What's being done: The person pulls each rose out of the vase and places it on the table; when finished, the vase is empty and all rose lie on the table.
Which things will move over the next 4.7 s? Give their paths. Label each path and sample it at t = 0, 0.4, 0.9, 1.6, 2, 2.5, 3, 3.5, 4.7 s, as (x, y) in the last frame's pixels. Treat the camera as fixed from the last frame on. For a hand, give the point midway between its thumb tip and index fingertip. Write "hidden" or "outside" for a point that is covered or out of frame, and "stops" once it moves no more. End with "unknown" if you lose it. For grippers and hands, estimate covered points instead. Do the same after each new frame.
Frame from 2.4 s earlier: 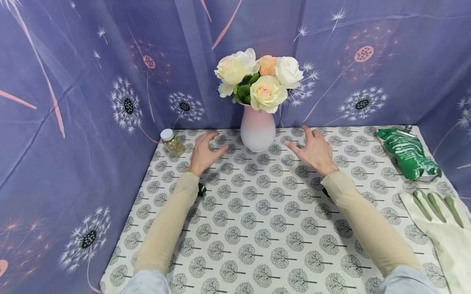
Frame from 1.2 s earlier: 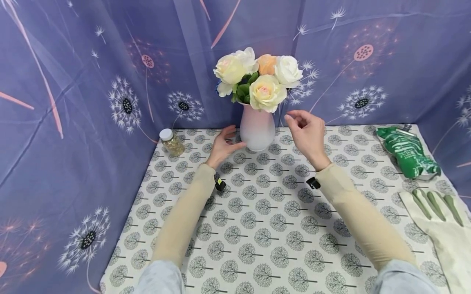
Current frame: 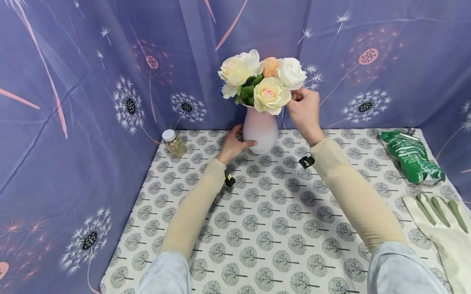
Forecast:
white rose: (292, 73) (291, 73) (290, 73) (292, 66) (293, 58) (298, 46) (306, 33) (319, 18) outside
right hand: (286, 95) (283, 90) (281, 89) (285, 86) (285, 79) (289, 71) (294, 61) (302, 48) (340, 10)

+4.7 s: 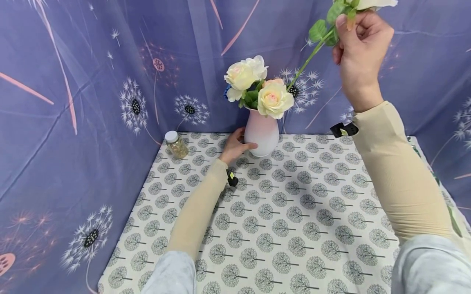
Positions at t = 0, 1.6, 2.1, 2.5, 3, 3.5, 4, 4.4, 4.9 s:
white rose: (352, 7) (401, 10) (384, 46) (376, 92) (366, 127) (363, 139) (360, 145) (356, 146) (356, 149)
right hand: (343, 22) (391, 32) (374, 75) (373, 114) (370, 144) (368, 156) (367, 161) (363, 164) (362, 166)

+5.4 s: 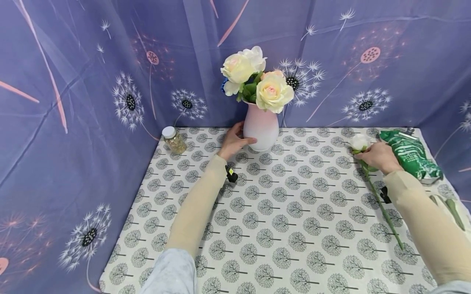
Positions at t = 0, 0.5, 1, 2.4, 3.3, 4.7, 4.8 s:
pale yellow rose: (274, 93) (274, 93) (274, 93) (274, 93) (274, 93) (259, 93) (259, 93)
right hand: (364, 160) (363, 161) (367, 154) (333, 131) (290, 112) (265, 112) (264, 111)

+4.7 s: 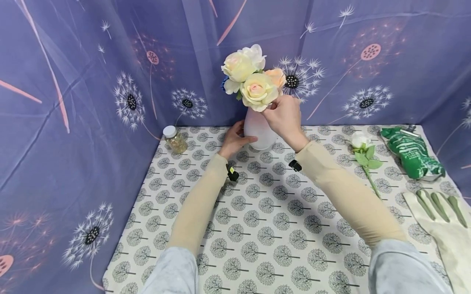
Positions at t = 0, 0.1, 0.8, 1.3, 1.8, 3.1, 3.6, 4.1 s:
pale yellow rose: (259, 91) (259, 92) (259, 88) (262, 86) (266, 83) (279, 67) (283, 58) (289, 43)
right hand: (265, 110) (264, 109) (262, 98) (263, 95) (266, 91) (275, 79) (280, 71) (281, 62)

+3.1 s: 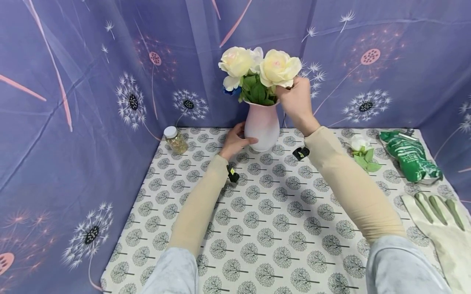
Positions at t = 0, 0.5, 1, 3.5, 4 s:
pale yellow rose: (280, 69) (284, 61) (290, 47) hidden (342, 8)
right hand: (277, 81) (281, 74) (283, 65) unknown

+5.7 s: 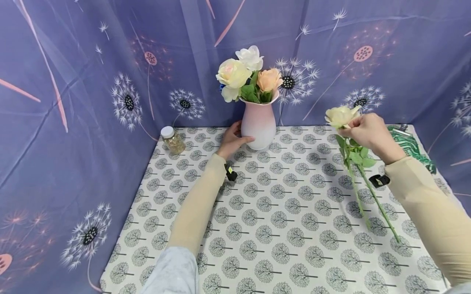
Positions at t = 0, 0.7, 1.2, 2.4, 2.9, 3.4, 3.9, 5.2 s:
pale yellow rose: (342, 118) (340, 138) (338, 144) (337, 144) (334, 144) stops
right hand: (348, 133) (349, 152) (345, 156) (345, 158) (340, 158) (340, 160) (343, 157) (333, 139)

